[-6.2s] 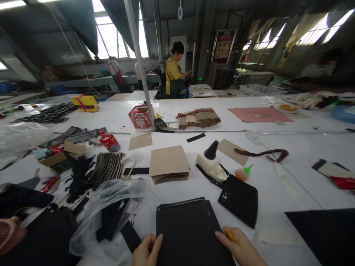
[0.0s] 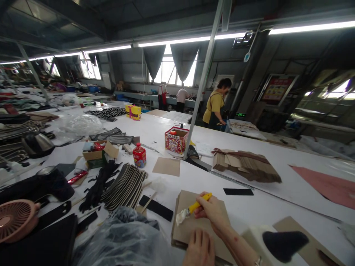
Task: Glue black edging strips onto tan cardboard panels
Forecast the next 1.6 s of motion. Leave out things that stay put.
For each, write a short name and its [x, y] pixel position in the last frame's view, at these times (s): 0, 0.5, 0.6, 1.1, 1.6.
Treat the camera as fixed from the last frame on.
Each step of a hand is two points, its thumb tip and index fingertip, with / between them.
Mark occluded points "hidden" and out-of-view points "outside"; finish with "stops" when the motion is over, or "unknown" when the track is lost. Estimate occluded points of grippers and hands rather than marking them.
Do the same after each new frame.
yellow-handled glue brush: [194, 207] [227, 202] [236, 202] outside outside
tan cardboard panel: [201, 223] [201, 223] [201, 223] [201, 223] [208, 225]
left hand: [211, 244]/[211, 235] [211, 251]/[210, 237] [211, 251]/[211, 237] [209, 252]/[211, 240] [214, 257]/[213, 252]
right hand: [196, 196]/[199, 197] [229, 191]/[231, 195] [236, 192]/[237, 196] outside outside

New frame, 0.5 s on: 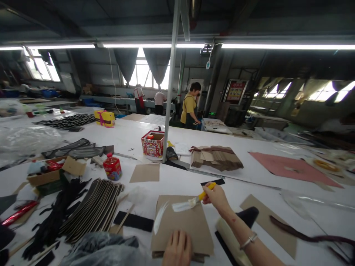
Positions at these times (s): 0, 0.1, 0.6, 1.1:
yellow-handled glue brush: [200, 197] [206, 195] [235, 261] outside
left hand: [191, 249]/[189, 235] [190, 249]/[189, 235] [187, 252]/[189, 239] [190, 256]/[190, 251]
right hand: [201, 187]/[203, 189] [206, 186]/[207, 189] [235, 256]/outside outside

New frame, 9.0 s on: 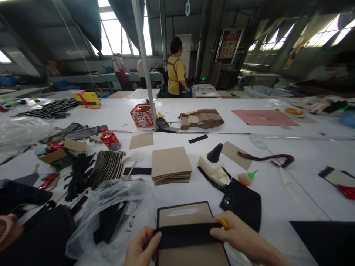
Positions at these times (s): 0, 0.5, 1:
yellow-handled glue brush: [223, 222] [214, 207] [211, 206]
black edging strip: [187, 235] [185, 213] [184, 211]
left hand: [161, 231]/[158, 242] [165, 210]/[162, 221] [163, 209]/[162, 220]
right hand: [215, 232]/[219, 237] [207, 207]/[214, 214] [205, 206]/[210, 214]

